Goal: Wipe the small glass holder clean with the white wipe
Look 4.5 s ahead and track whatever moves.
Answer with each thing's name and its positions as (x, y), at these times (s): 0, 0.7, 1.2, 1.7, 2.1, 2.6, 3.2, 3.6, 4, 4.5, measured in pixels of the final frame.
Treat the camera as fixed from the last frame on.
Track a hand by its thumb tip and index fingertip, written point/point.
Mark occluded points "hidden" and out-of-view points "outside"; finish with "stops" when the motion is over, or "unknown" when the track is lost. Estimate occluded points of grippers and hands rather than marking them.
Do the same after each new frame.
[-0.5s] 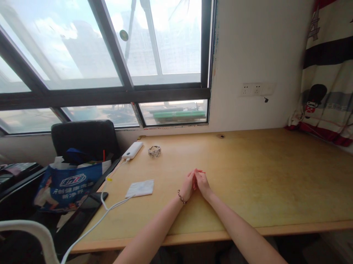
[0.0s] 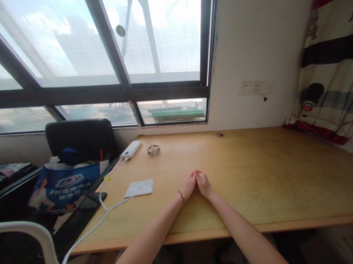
white wipe: (140, 188) (145, 183) (200, 172) (196, 171) (196, 173) (197, 172) (197, 173) (197, 175) (195, 171) (197, 173)
left hand: (199, 171)/(203, 176) (176, 168)/(167, 166) (196, 179)/(199, 173) (191, 170)/(191, 172) (192, 169)/(191, 169) (193, 171)/(192, 173) (193, 170)/(191, 171) (191, 171)/(192, 170) (186, 168)/(190, 164) (192, 169)/(193, 167)
right hand: (196, 172)/(195, 186) (201, 170)/(198, 181) (215, 163)/(207, 171) (215, 163)/(209, 169) (199, 169)/(199, 168) (200, 170)/(197, 171) (200, 170)/(197, 170) (203, 168)/(204, 164) (200, 169)/(196, 168) (202, 168)/(199, 167)

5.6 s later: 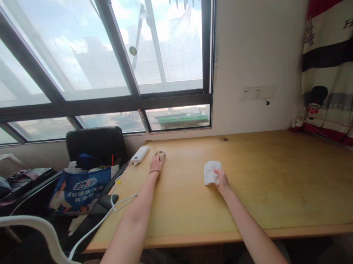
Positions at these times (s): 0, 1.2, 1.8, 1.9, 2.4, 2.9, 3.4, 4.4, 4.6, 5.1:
white wipe: (212, 172) (209, 164) (206, 175) (206, 175) (211, 170) (212, 174) (212, 173) (208, 180) stops
small faceted glass holder: (161, 156) (205, 174) (200, 169) (200, 169) (205, 172) (209, 173) (209, 173) (207, 172) (205, 171) (206, 174)
left hand: (164, 161)/(162, 160) (202, 171)/(203, 175) (204, 174)/(199, 172) (205, 175)/(200, 172) (207, 176)/(204, 175) (211, 180)/(208, 175) (210, 179)/(207, 174) (206, 176)/(207, 168) (201, 171)/(205, 170) (203, 174)/(205, 174)
right hand: (214, 171)/(212, 168) (210, 169)/(207, 165) (208, 170)/(205, 169) (207, 171)/(204, 170) (213, 170)/(211, 166) (212, 172)/(211, 173) (210, 173)/(210, 174) (210, 171)/(208, 180) (212, 171)/(210, 175) (210, 173)/(208, 175)

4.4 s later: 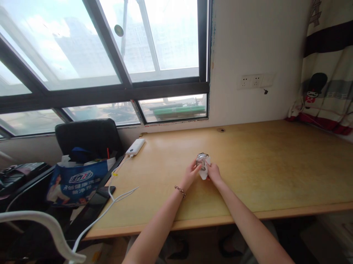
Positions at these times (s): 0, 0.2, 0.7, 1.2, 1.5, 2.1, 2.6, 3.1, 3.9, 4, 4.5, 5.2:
white wipe: (204, 169) (206, 168) (206, 168) (206, 165) (206, 166) (205, 167) (204, 170) (205, 168) (207, 166) (207, 166) (204, 165) (189, 162)
small faceted glass holder: (202, 161) (200, 161) (201, 164) (200, 160) (202, 162) (201, 163) (197, 167) (200, 161) (206, 158) (207, 158) (202, 160) (207, 162)
left hand: (202, 166)/(203, 158) (196, 161)/(201, 160) (199, 164)/(201, 164) (203, 168)/(202, 160) (202, 165)/(204, 163) (203, 168)/(203, 164) (193, 162)/(199, 169) (204, 168)/(205, 165) (197, 163)/(200, 168) (200, 165)/(201, 168) (201, 164)/(203, 166) (189, 164)/(192, 161)
right hand: (205, 161)/(204, 169) (208, 161)/(205, 165) (206, 163)/(204, 165) (202, 161)/(200, 164) (207, 160)/(204, 165) (205, 161)/(203, 168) (202, 163)/(203, 168) (205, 162)/(204, 166) (207, 161)/(207, 158) (207, 161)/(208, 158) (203, 164)/(207, 160) (209, 159)/(209, 162)

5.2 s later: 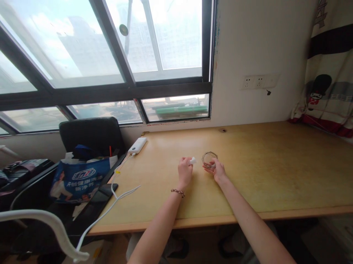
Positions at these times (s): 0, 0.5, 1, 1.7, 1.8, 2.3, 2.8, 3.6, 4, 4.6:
white wipe: (191, 161) (205, 164) (200, 165) (201, 171) (200, 169) (201, 168) (200, 163) (199, 162) (206, 172) (191, 161)
small faceted glass holder: (210, 161) (207, 161) (204, 164) (205, 163) (204, 164) (203, 162) (202, 160) (207, 160) (206, 158) (200, 159)
left hand: (191, 164)/(194, 160) (203, 169)/(207, 165) (198, 168)/(202, 167) (204, 167)/(203, 168) (203, 165)/(201, 166) (201, 165)/(201, 163) (202, 164)/(204, 159) (200, 168)/(203, 162) (204, 170)/(209, 165) (192, 160)/(193, 162)
right hand: (211, 159)/(211, 162) (210, 159)/(209, 161) (205, 161)/(205, 162) (209, 158)/(206, 161) (209, 158)/(205, 161) (204, 162)/(204, 163) (203, 163)/(205, 161) (212, 157)/(209, 159) (209, 159)/(208, 158) (202, 167)/(203, 156)

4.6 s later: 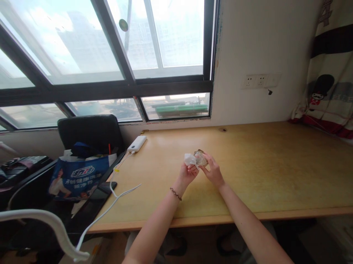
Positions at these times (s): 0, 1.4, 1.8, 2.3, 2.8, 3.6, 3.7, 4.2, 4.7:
white wipe: (191, 160) (202, 167) (194, 168) (194, 156) (201, 155) (207, 158) (207, 158) (205, 155) (206, 155)
small faceted glass holder: (200, 158) (205, 157) (201, 159) (202, 160) (210, 156) (207, 167) (207, 166) (211, 159) (214, 159)
left hand: (192, 159)/(193, 161) (193, 156)/(205, 161) (193, 158)/(195, 157) (193, 158)/(193, 155) (200, 162)/(204, 158) (200, 161)/(207, 160) (200, 161)/(207, 159) (202, 163)/(206, 158) (206, 169)/(209, 159)
right hand: (202, 166)/(203, 155) (203, 164)/(206, 153) (200, 170)/(205, 152) (199, 169)/(205, 153) (209, 159)/(212, 151) (211, 157)/(204, 160) (211, 157)/(205, 159) (211, 159)/(216, 153) (221, 155)/(215, 154)

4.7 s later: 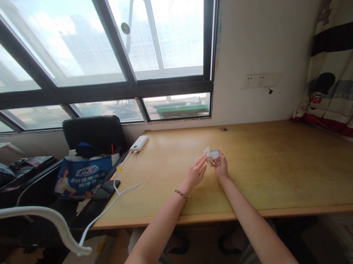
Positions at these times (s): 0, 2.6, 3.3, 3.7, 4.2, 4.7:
white wipe: (206, 153) (209, 160) (205, 167) (205, 170) (204, 174) (204, 174)
small faceted glass holder: (214, 158) (212, 159) (210, 161) (208, 159) stops
left hand: (206, 167)/(210, 157) (209, 175)/(216, 167) (211, 169)/(207, 158) (208, 167)/(205, 158) (197, 158)/(203, 164) (202, 160)/(205, 162)
right hand: (221, 154)/(216, 153) (216, 156)/(210, 157) unknown

